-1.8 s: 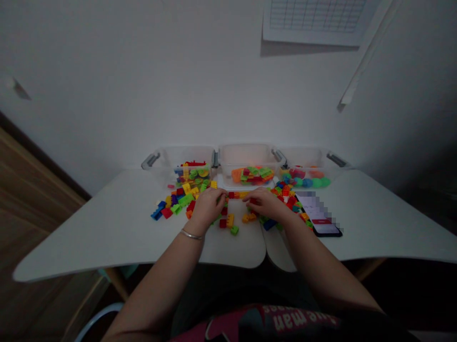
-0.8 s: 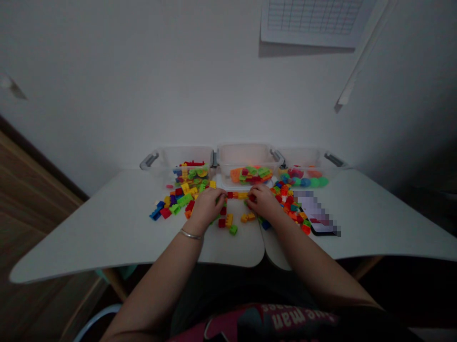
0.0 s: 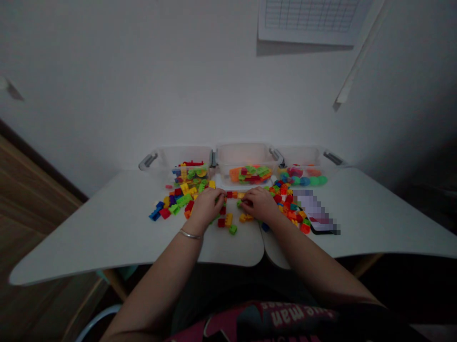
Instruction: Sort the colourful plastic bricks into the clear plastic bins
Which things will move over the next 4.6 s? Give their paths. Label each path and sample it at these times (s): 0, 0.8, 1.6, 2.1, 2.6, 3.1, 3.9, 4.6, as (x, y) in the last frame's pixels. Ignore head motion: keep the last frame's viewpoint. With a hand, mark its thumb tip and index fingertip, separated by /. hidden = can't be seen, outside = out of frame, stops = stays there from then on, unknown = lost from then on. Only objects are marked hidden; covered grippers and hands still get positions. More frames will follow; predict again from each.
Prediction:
small green brick: (240, 203) (238, 203) (266, 156) hidden hidden hidden hidden hidden
yellow brick: (241, 195) (241, 195) (241, 195) (241, 195) (241, 195) (238, 197) (246, 182) (260, 168)
right hand: (241, 204)/(244, 202) (238, 204)/(240, 202) (265, 158)/(259, 157) (252, 161)/(254, 165) (267, 157)/(259, 159) (242, 200)/(240, 196) (251, 187)/(247, 183) (263, 164)/(256, 164)

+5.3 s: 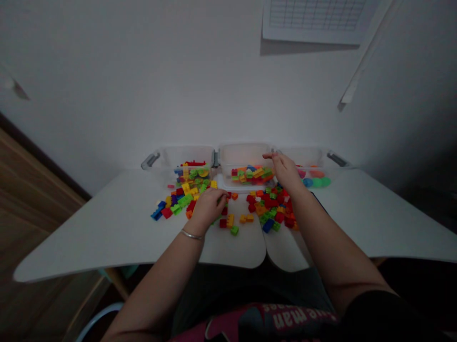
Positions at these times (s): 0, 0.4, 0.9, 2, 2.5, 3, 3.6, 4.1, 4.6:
red brick: (251, 199) (251, 199) (250, 198) (251, 188) (271, 158) hidden hidden hidden hidden
right hand: (273, 154)/(262, 157) (251, 194)/(247, 193) (253, 208)/(249, 202) (251, 190)/(249, 185) (275, 158)/(265, 155) (267, 157)/(264, 155) (263, 156)/(261, 161) (252, 193)/(247, 193) (245, 218)/(244, 210)

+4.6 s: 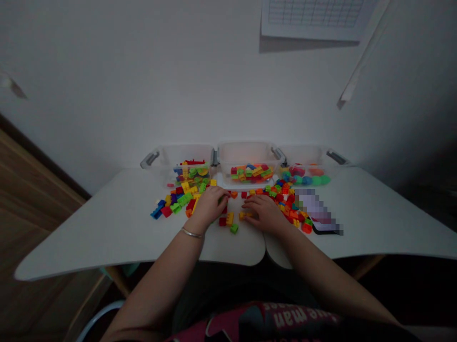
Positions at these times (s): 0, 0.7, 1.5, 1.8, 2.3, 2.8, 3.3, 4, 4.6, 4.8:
orange brick: (233, 194) (235, 193) (242, 171) (245, 151) hidden hidden hidden hidden hidden hidden
left hand: (226, 198)/(230, 198) (234, 197)/(236, 193) (245, 177)/(244, 172) (246, 155)/(244, 151) (240, 155)/(244, 152) (246, 156)/(244, 158) (240, 177)/(237, 176) (236, 190)/(234, 190) (237, 191)/(237, 192) (238, 195)/(239, 195)
right hand: (244, 217)/(242, 209) (249, 205)/(243, 202) (257, 200)/(251, 200) (264, 203)/(258, 202) (258, 211)/(253, 208) stops

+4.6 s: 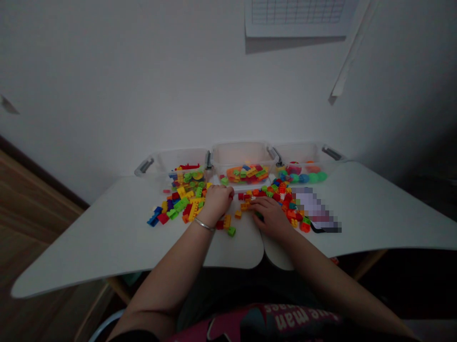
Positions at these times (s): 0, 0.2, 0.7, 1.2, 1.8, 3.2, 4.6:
small red brick: (231, 194) (234, 195) (228, 164) hidden hidden hidden hidden
left hand: (230, 195)/(231, 195) (232, 199)/(234, 199) (228, 166)/(232, 164) (231, 170)/(231, 166) (225, 172)/(228, 164) (223, 177)/(227, 174) (226, 172)/(230, 154)

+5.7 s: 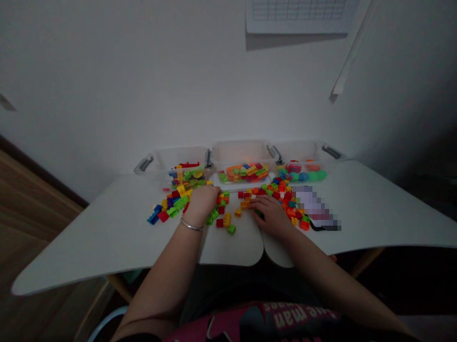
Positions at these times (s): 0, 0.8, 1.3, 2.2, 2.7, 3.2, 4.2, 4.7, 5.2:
long yellow brick: hidden hidden hidden (227, 190) (226, 152) (233, 172) hidden hidden hidden
green square brick: (226, 195) (234, 195) stops
left hand: (214, 194)/(217, 195) (225, 194)/(227, 194) (225, 193)/(226, 194) (226, 192)/(225, 190) (225, 155)/(225, 153) (231, 162)/(234, 160) (231, 196)/(231, 196) (233, 202)/(232, 201) (233, 198)/(236, 197)

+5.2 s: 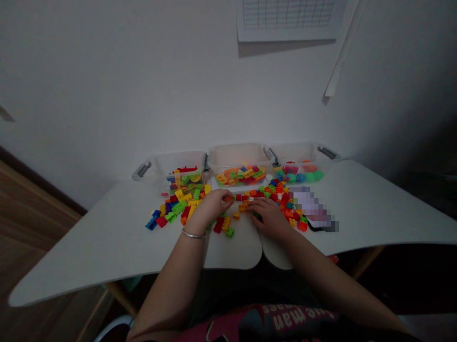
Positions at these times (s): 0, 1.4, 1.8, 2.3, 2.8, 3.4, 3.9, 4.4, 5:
left hand: (231, 201)/(233, 200) (220, 169)/(227, 159) (239, 187)/(244, 182) (235, 216)/(234, 212) (233, 210)/(231, 208) (222, 171)/(224, 169) (232, 188)/(233, 187) (230, 194)/(233, 191) (237, 210)/(240, 206)

